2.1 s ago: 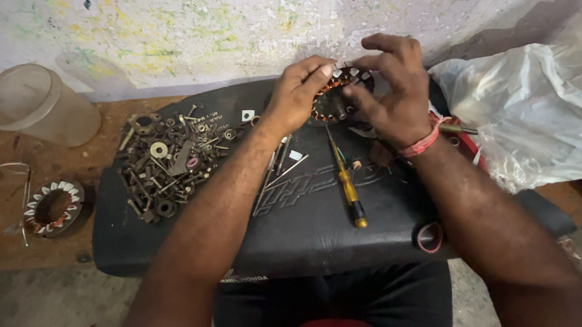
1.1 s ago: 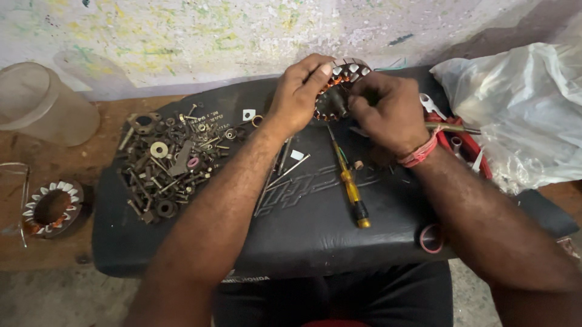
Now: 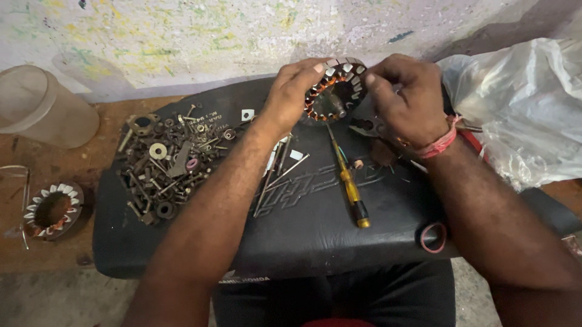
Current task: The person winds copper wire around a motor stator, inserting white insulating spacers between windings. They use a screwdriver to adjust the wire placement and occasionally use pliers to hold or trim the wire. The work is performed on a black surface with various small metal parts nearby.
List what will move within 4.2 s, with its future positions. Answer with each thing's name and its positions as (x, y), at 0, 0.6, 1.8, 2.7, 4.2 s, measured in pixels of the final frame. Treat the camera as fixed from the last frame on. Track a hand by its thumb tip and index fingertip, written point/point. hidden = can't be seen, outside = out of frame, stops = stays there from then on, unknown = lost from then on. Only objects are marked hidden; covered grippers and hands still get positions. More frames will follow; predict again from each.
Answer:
copper-wound motor stator with shaft: (334, 92) (334, 91) (342, 94) (339, 90) (346, 91)
left hand: (319, 67)/(334, 66) (320, 67)/(331, 65) (336, 72)/(344, 72) (328, 67)/(339, 66) (337, 67)/(344, 60)
right hand: (363, 83)/(362, 80) (345, 97)/(352, 84) (362, 86)/(367, 85) (350, 95)/(363, 78) (355, 79)/(364, 79)

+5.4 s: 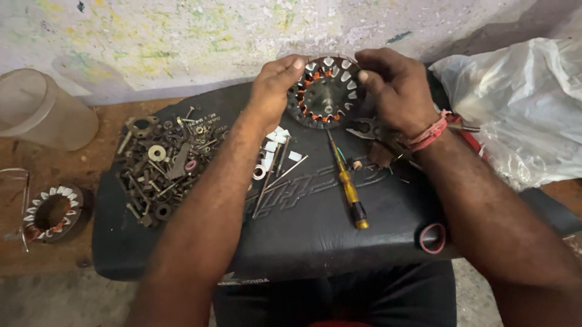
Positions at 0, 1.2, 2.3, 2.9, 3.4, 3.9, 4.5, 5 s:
yellow and black screwdriver: (345, 178) (345, 178) (345, 178) (344, 178) (420, 76) (429, 59) (425, 49) (420, 48)
left hand: (302, 62)/(316, 64) (320, 96)/(330, 61) (310, 67)/(313, 72) (302, 59)/(309, 65) (304, 60)/(312, 74) (303, 59)/(308, 72) (315, 65)/(320, 72) (318, 66)/(323, 72)
right hand: (362, 76)/(358, 58) (360, 79)/(354, 65) (360, 78)/(359, 60) (348, 157)/(332, 151) (373, 109)/(371, 101) (366, 67)/(367, 62) (371, 60)/(373, 60) (368, 62)/(369, 64)

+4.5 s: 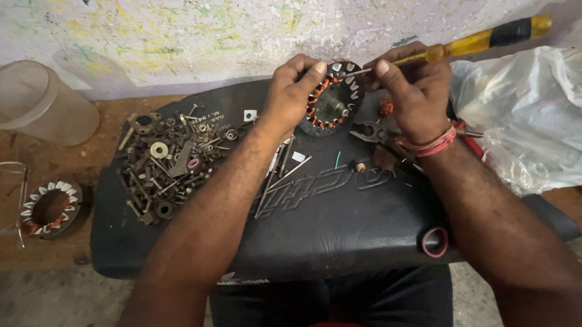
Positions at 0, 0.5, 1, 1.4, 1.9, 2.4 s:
yellow and black screwdriver: (436, 55) (431, 53) (429, 48) (428, 49) (434, 50) (355, 100)
left hand: (323, 67)/(327, 74) (326, 68)/(330, 74) (328, 69)/(332, 74) (329, 71)/(332, 75) (325, 71)/(330, 75) (329, 72)/(340, 71)
right hand: (381, 64)/(382, 64) (377, 66)/(378, 68) (381, 63)/(373, 67) (386, 59)/(377, 61) (385, 71)/(386, 70) (347, 103)/(355, 85)

